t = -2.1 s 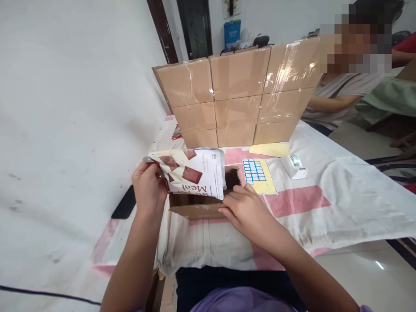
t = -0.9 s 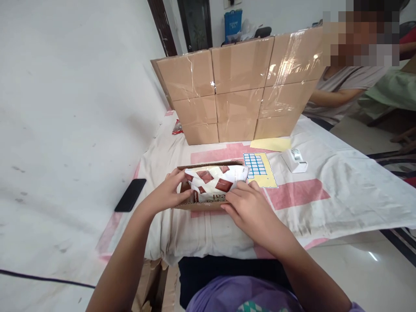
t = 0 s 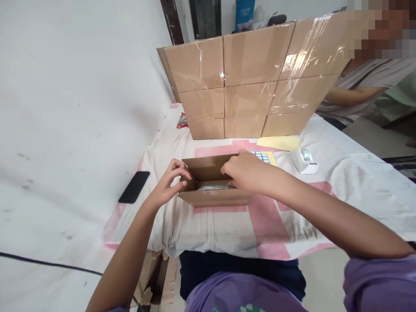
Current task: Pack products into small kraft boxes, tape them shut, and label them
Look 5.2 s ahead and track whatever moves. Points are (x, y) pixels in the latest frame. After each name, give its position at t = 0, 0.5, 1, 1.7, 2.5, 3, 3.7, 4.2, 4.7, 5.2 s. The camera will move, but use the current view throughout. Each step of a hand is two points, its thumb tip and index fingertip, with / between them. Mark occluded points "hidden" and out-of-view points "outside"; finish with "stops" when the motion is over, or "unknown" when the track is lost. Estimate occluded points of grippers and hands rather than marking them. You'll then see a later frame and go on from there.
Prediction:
small kraft box: (213, 184) (217, 185) (217, 184) (223, 187) (226, 187) (224, 187) (225, 186) stops
left hand: (187, 181)/(190, 181) (186, 183)/(190, 185) (170, 184)/(193, 181) (194, 187)/(177, 169) (229, 205)/(226, 180) (229, 205)/(227, 180) (228, 200)/(225, 179) (230, 199)/(226, 178) stops
right hand: (233, 182)/(236, 185) (230, 190)/(234, 195) (226, 172)/(228, 183) (252, 184)/(264, 158) (263, 182)/(252, 175) (311, 159)/(313, 164) (305, 162)/(307, 161) unknown

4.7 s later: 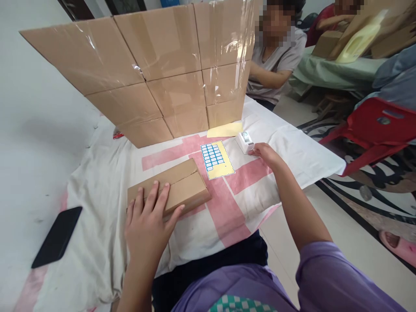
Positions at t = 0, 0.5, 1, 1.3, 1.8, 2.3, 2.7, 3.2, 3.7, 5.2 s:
small kraft box: (170, 191) (170, 191) (171, 189) (169, 193) (164, 193) (161, 195) (157, 198) (158, 197) stops
piece of clear tape: hidden hidden (250, 146) (161, 181) (133, 199) (126, 206) (125, 203) (130, 195) (123, 197) (143, 193)
left hand: (179, 204)/(167, 184) (178, 205)/(168, 183) (179, 204)/(168, 183) (180, 204)/(164, 182) (180, 202)/(152, 183) (170, 204)/(152, 182) (151, 189)/(157, 194) (140, 187)/(143, 195) (152, 181)/(140, 191) (166, 188)/(154, 184)

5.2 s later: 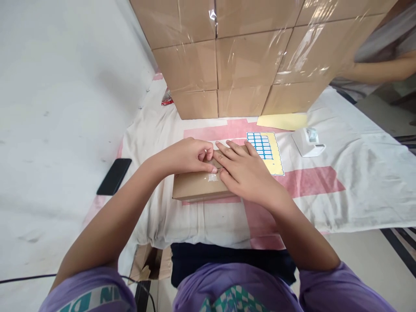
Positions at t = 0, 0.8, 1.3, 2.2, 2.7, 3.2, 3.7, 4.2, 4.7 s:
small kraft box: (208, 178) (208, 177) (212, 179) (210, 185) (202, 172) (194, 161) stops
yellow sheet of blue-bordered labels: (265, 152) (265, 152) (265, 152) (265, 152) (265, 152) (265, 152) (265, 152) (270, 154) (264, 176)
piece of clear tape: (212, 175) (211, 174) (198, 154) stops
left hand: (215, 171)/(204, 163) (216, 168)/(202, 159) (215, 160)/(201, 163) (211, 160)/(198, 168) unknown
right hand: (222, 167)/(212, 154) (222, 167)/(213, 151) (226, 164)/(218, 151) (228, 163)/(221, 152) (277, 143)/(275, 139) (287, 142)/(283, 141) (300, 140)/(297, 141) (283, 144)/(282, 146) (265, 161)/(264, 167)

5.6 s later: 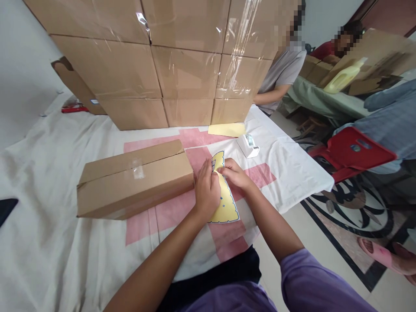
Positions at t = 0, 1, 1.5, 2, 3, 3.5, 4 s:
small kraft box: (135, 180) (135, 180) (135, 180) (136, 180) (138, 179) (141, 180) (164, 173)
yellow sheet of blue-bordered labels: (222, 188) (219, 162) stops
small blue-bordered label: (215, 171) (214, 172) (215, 167) (196, 169) (191, 174) (192, 176) hidden
left hand: (213, 173)/(213, 158) (218, 171)/(218, 173) (217, 171)/(217, 174) unknown
right hand: (217, 170)/(222, 177) (230, 154)/(229, 152) (217, 166)/(219, 168) (200, 170)/(199, 171) (203, 180)/(195, 170) (204, 180)/(196, 171) (197, 190)/(201, 147)

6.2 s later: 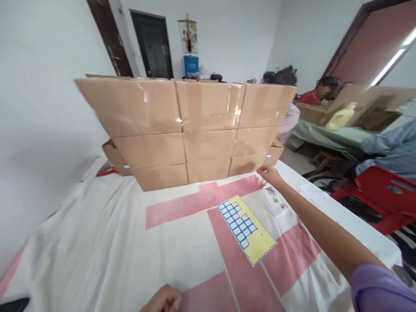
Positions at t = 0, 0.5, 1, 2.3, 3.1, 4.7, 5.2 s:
small kraft box: (117, 159) (117, 159) (118, 145) outside outside (188, 311) outside
red snack packet: (106, 170) (106, 170) (104, 161) (172, 288) hidden hidden hidden
right hand: (256, 170)/(257, 174) (112, 195)/(103, 181) (108, 152)/(107, 148) (249, 291)/(248, 285) (258, 300)/(235, 269) (283, 199)/(284, 198) (275, 195)/(274, 195)

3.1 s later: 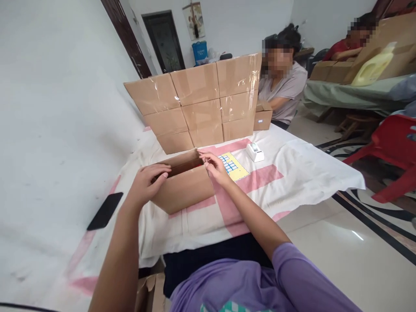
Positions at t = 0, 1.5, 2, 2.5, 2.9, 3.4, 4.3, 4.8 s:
piece of clear tape: hidden hidden hidden hidden hidden hidden (254, 153) (187, 169)
left hand: (164, 174)/(166, 171) (191, 190)/(186, 173) stops
right hand: (205, 163)/(200, 159) (261, 147)/(264, 148) (254, 145)/(257, 147) (256, 145)/(258, 147) (259, 147)/(258, 150) (259, 152)/(261, 154) (250, 153)/(252, 157) (186, 169)/(187, 167)

